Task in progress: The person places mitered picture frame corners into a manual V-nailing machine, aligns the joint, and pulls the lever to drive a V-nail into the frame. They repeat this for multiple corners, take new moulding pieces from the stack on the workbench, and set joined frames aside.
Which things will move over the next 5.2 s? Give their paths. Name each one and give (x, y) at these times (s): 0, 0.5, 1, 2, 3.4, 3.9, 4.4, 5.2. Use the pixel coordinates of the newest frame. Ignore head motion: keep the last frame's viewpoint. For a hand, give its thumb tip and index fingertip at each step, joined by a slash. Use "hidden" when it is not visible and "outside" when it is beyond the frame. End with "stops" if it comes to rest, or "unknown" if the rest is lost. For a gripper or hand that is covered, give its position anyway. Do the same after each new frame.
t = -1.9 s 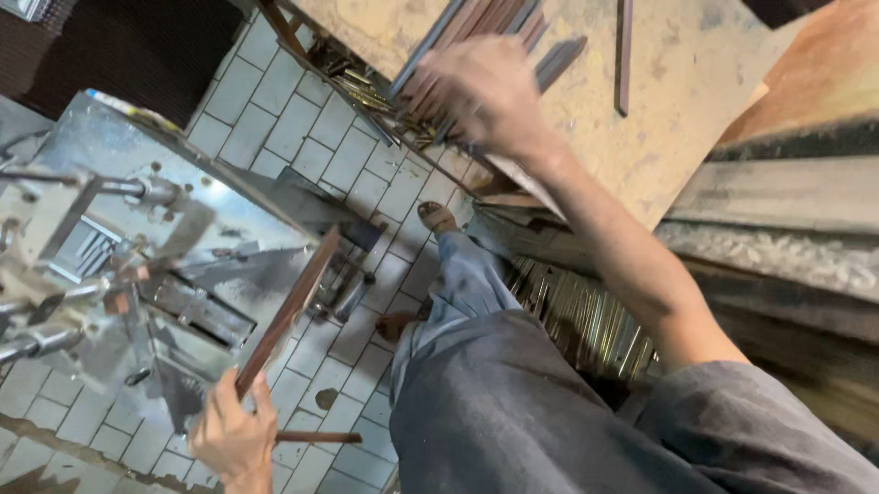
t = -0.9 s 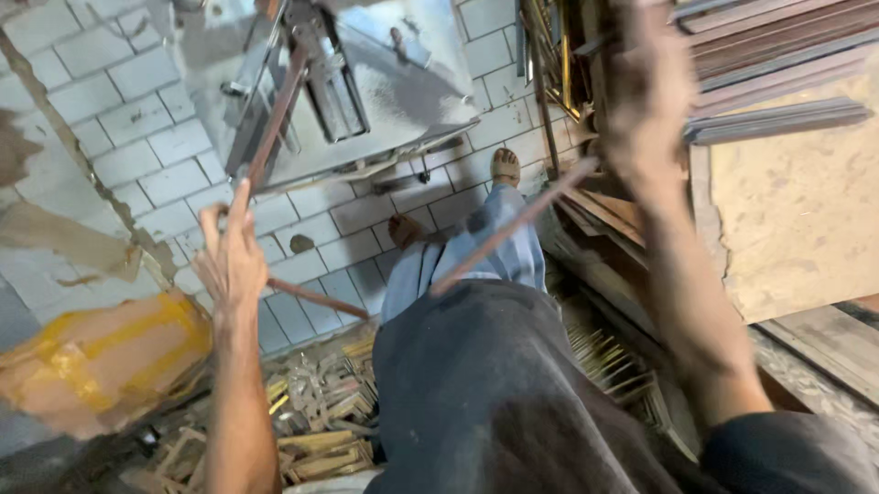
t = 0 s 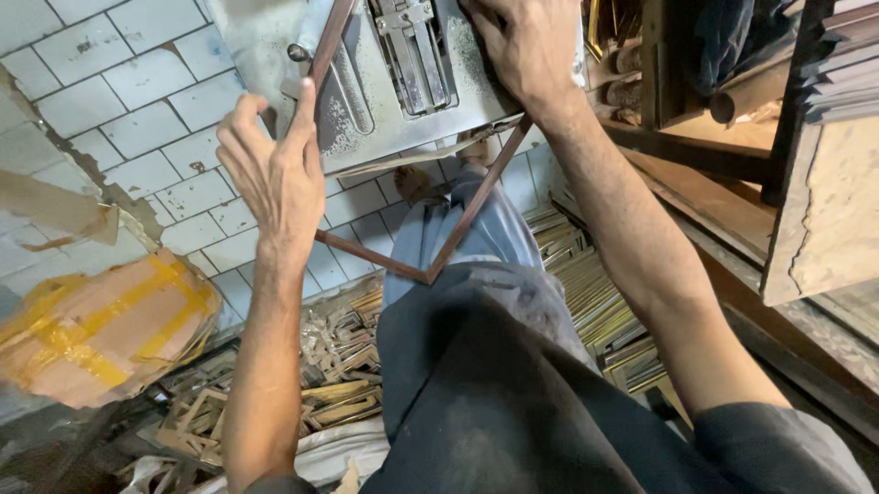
brown L-shaped frame half: (310, 89) (304, 102) (316, 78) (305, 84) (495, 207) (484, 200) (482, 198) (477, 195)
brown L-shaped frame half: hidden hidden (478, 195) (455, 212) (320, 115) (309, 107) (308, 99) (310, 76)
left hand: (314, 127)/(314, 80) (344, 33)/outside (350, 41)/(338, 4) (376, 270)/(374, 256) (349, 63)/(335, 35) (349, 39)/(335, 1) (349, 26)/outside (350, 29)/outside

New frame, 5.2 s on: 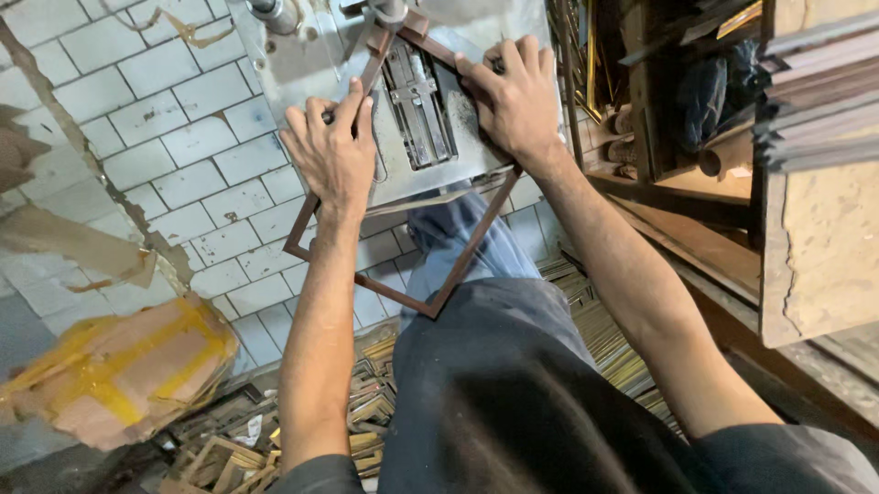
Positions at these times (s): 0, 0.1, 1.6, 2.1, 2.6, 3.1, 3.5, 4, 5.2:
short brown moulding strip: hidden hidden (777, 175) (771, 186) (875, 172) (675, 99) (489, 132) (372, 114) (350, 81)
long brown moulding strip: hidden hidden hidden hidden hidden (791, 57) outside (518, 124) (498, 89)
short dark moulding strip: hidden hidden (779, 186) (766, 196) (838, 193) (853, 176) stops
left hand: (371, 104)/(355, 79) (358, 129)/(314, 84) (770, 81)/(772, 45) (841, 118)/(870, 82) (819, 185)/(854, 148) (651, 138)/(640, 114) (464, 187)/(456, 157) (367, 149)/(358, 120) (363, 87)/(346, 67)

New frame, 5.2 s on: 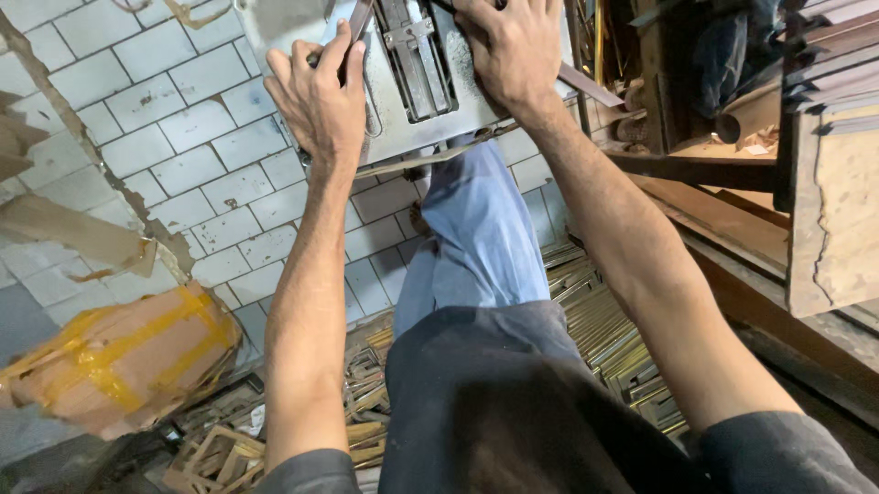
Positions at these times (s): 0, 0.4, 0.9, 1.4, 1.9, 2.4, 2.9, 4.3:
short brown moulding strip: (347, 38) (361, 38) (362, 45) (369, 80) hidden hidden hidden hidden
long brown moulding strip: (508, 44) (507, 43) (513, 46) (501, 75) (669, 75) (851, 75) outside hidden
short brown moulding strip: outside outside outside outside outside (862, 121) (736, 135) (356, 31)
long brown moulding strip: hidden hidden hidden hidden hidden hidden (867, 4) (507, 32)
left hand: (362, 46)/(342, 22) (367, 65)/(352, 43) (367, 64)/(353, 42) (372, 110)/(360, 95) (719, 175)/(738, 149) (767, 172)/(785, 156) (664, 169)/(663, 159) (361, 71)/(346, 46)
right hand: (467, 23)/outside (476, 41)/(458, 7) (472, 39)/outside (529, 117)/(524, 56) outside outside (869, 8)/outside (479, 30)/outside

